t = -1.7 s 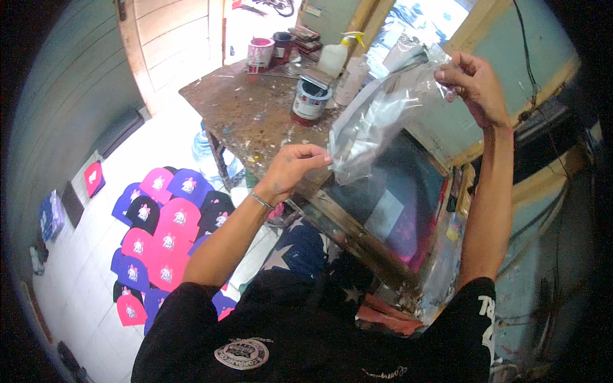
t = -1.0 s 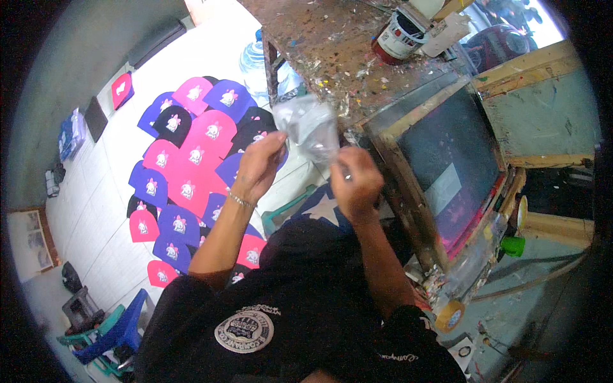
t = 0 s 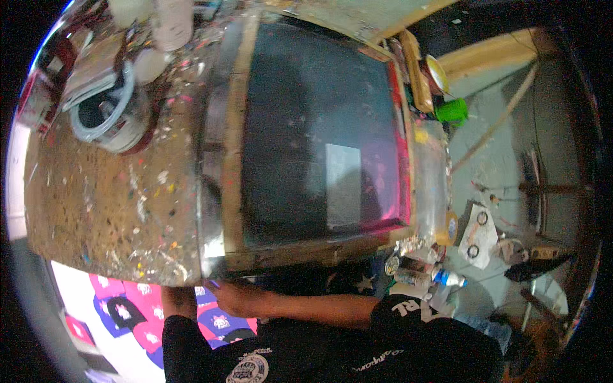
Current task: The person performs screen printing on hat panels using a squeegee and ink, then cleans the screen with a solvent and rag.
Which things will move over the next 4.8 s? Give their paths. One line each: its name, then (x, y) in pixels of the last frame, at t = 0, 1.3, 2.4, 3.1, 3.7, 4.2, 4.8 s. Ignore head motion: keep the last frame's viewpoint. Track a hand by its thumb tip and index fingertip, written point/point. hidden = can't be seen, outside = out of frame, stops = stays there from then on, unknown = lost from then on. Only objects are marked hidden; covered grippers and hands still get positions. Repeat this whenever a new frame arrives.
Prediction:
leopard-print rag: hidden (427, 146) (475, 182) (451, 169) (497, 175) (453, 178) (407, 161)
pinkish beige rag: hidden (414, 136) (495, 163) (512, 171) hidden hidden hidden
translucent solvent bottle: (173, 21) (173, 21) (173, 21) (173, 21) (173, 21) (173, 21) outside
left hand: (191, 239)/(190, 238) (212, 301)/(192, 289) (485, 158)/(480, 158) (470, 150)/(464, 149) (501, 151)/(505, 162) (453, 180)/(449, 170) outside/(120, 27)
right hand: (220, 299)/(208, 282) (429, 150)/(429, 149) (523, 167)/(522, 159) (539, 176)/(539, 171) (505, 172)/(507, 162) (451, 174)/(451, 159) (407, 161)/(403, 148)

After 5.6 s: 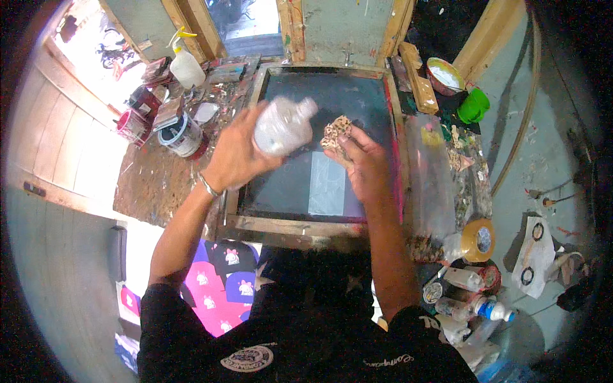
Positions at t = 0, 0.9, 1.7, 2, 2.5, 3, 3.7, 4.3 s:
leopard-print rag: (336, 134) (318, 179) (320, 176) (322, 174) (315, 178) (317, 176) (337, 154) (348, 156)
translucent solvent bottle: (284, 126) (251, 185) (251, 183) (251, 185) (243, 187) (246, 185) (178, 178) (174, 174)
left hand: (275, 155)/(264, 100) (260, 204)/(276, 156) (258, 204)/(277, 155) (259, 206)/(275, 154) (255, 203)/(274, 157) (255, 200)/(275, 157) (203, 189)/(178, 170) (207, 204)/(170, 197)
right hand: (340, 136)/(334, 126) (321, 188)/(315, 174) (324, 186)/(317, 172) (326, 183)/(318, 170) (319, 188)/(312, 174) (323, 187)/(315, 173) (349, 160)/(340, 149) (352, 157)/(345, 149)

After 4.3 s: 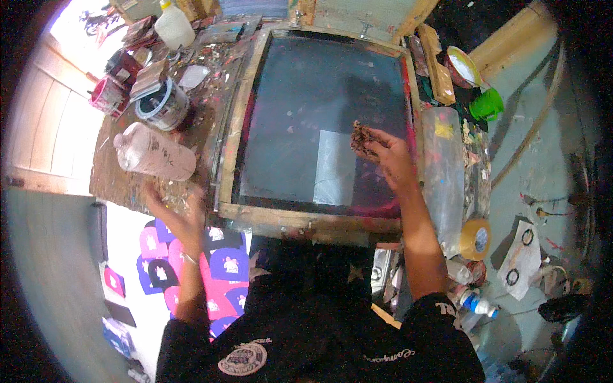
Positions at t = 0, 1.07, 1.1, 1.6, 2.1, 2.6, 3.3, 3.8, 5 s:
leopard-print rag: (361, 139) (330, 166) (324, 165) (325, 188) (343, 179) (341, 170) (334, 130) (330, 138) (341, 137)
left hand: (196, 187)/(152, 182) (301, 232)/(294, 208) stops
right hand: (367, 140)/(359, 129) (331, 178)/(326, 178) (328, 177)/(323, 177) (337, 192)/(333, 194) (351, 181)/(346, 180) (348, 172)/(346, 170) (338, 137)/(333, 131) (334, 140)/(332, 140) (346, 151)/(340, 148)

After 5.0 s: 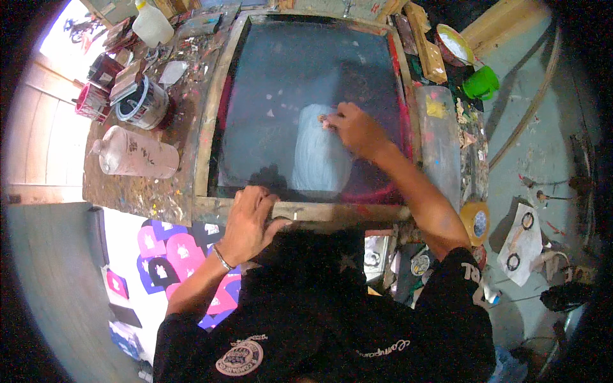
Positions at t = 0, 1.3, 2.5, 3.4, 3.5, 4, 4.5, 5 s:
leopard-print rag: (327, 122) (327, 151) (323, 170) (343, 167) (338, 125) (333, 265) hidden hidden
left hand: (285, 221)/(275, 199) (285, 219)/(276, 195) (287, 222)/(278, 198) (285, 222)/(277, 196) (286, 223)/(278, 197) (286, 221)/(277, 194) (283, 216)/(270, 186) (285, 224)/(273, 194)
right hand: (333, 136)/(325, 133) (337, 149)/(335, 139) (332, 168)/(322, 166) (351, 163)/(336, 163) (344, 136)/(329, 135) (341, 259)/(328, 252) (313, 158)/(316, 146) (321, 161)/(325, 149)

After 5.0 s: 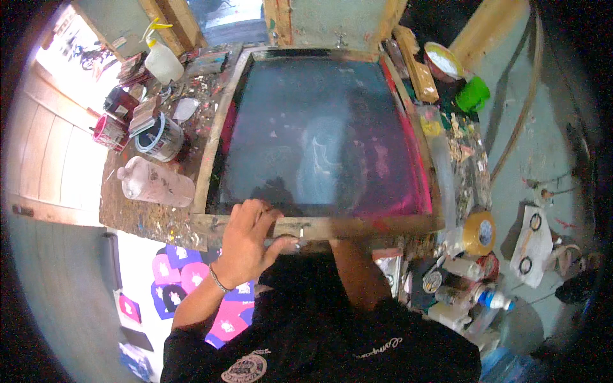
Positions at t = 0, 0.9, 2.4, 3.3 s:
wooden screen printing frame: (319, 136) (333, 143) (331, 140) (310, 140)
dark green rag with patterned scrap: hidden (457, 125) (447, 111) (366, 114)
left hand: (292, 245)/(279, 218) (280, 238)/(268, 215) (272, 255)/(264, 231) (293, 245)/(281, 223)
right hand: (325, 188)/(328, 177) (323, 223)/(325, 212) (452, 132)/(451, 125) (373, 116)/(375, 109)

